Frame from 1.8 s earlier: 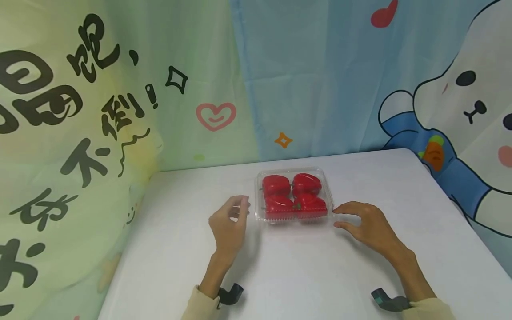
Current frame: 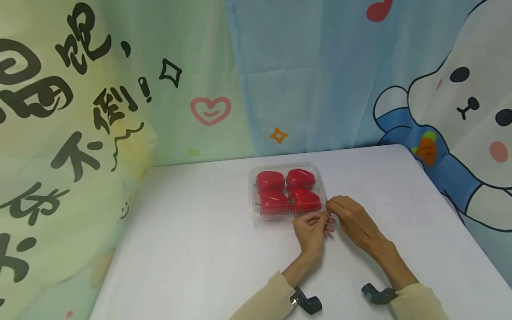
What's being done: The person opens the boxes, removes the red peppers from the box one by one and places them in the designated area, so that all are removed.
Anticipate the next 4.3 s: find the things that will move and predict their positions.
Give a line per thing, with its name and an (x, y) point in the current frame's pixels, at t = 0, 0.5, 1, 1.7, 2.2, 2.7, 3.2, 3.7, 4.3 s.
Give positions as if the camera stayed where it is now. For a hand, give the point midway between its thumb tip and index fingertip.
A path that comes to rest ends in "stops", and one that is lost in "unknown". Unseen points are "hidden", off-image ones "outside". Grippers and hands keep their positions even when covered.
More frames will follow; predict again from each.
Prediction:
clear plastic clamshell box: (288, 190) (288, 191) (288, 190) (288, 189) (289, 185) (287, 181) (287, 179) (283, 187) (284, 198)
red bell pepper: (306, 201) (306, 201) (306, 201) (306, 201) (306, 201) (306, 201) (306, 201) (300, 216) (302, 224)
red bell pepper: (301, 180) (301, 180) (301, 180) (301, 180) (301, 180) (301, 180) (301, 180) (297, 193) (298, 200)
left hand: (333, 211) (333, 211) (333, 210) (332, 211) (332, 212) (261, 215) (256, 207) (253, 224) (254, 233)
right hand: (337, 209) (338, 208) (336, 208) (336, 189) (336, 159) (333, 144) (327, 142) (316, 146) (313, 164)

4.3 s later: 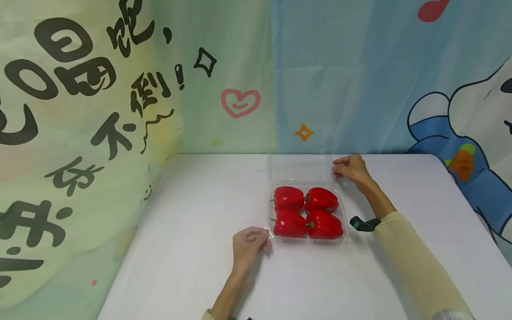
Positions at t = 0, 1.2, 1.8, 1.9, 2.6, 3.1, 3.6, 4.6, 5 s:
left hand: (273, 230) (272, 231) (267, 198) (268, 194) (275, 188) stops
right hand: (337, 166) (340, 208) (331, 222) (331, 223) (330, 224) (329, 225) (330, 224) stops

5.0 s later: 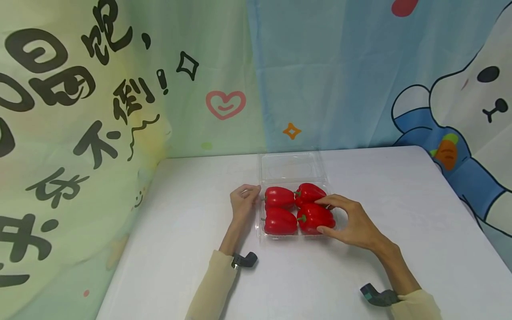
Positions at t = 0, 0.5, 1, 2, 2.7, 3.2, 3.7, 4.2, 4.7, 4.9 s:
red bell pepper: (316, 219) (317, 217) (319, 216) (332, 202) (347, 187) (353, 187) (354, 185) (356, 182) (356, 179) (354, 178)
right hand: (322, 215) (324, 214) (325, 212) (339, 198) (356, 182) (362, 181) (363, 179) (364, 175) (363, 173) (361, 172)

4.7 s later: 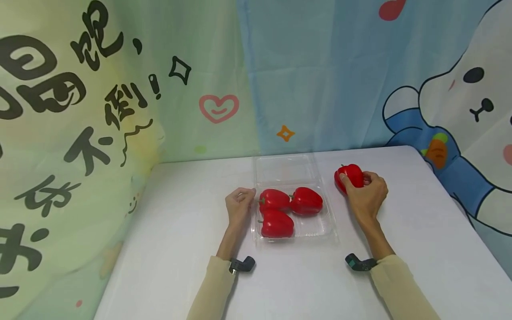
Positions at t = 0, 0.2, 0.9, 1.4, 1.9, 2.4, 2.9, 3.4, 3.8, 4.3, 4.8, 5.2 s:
right hand: (357, 173) (354, 172) (349, 172) (348, 172) (346, 173) (350, 174) (343, 171) (317, 190) (312, 196) (311, 199) stops

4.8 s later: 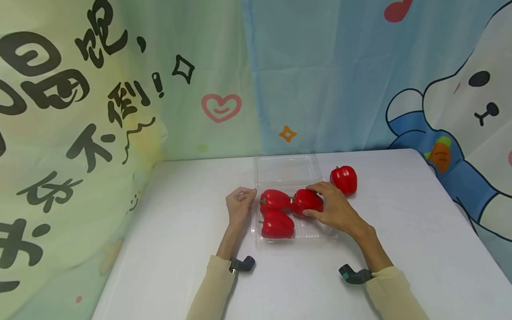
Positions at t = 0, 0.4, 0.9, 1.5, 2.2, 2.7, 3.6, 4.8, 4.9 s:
red bell pepper: (307, 203) (308, 203) (310, 199) (314, 195) (321, 192) (335, 186) (358, 185) (377, 183) (378, 183)
right hand: (311, 200) (310, 201) (313, 198) (317, 192) (325, 189) (338, 184) (360, 181) (382, 178) (383, 178)

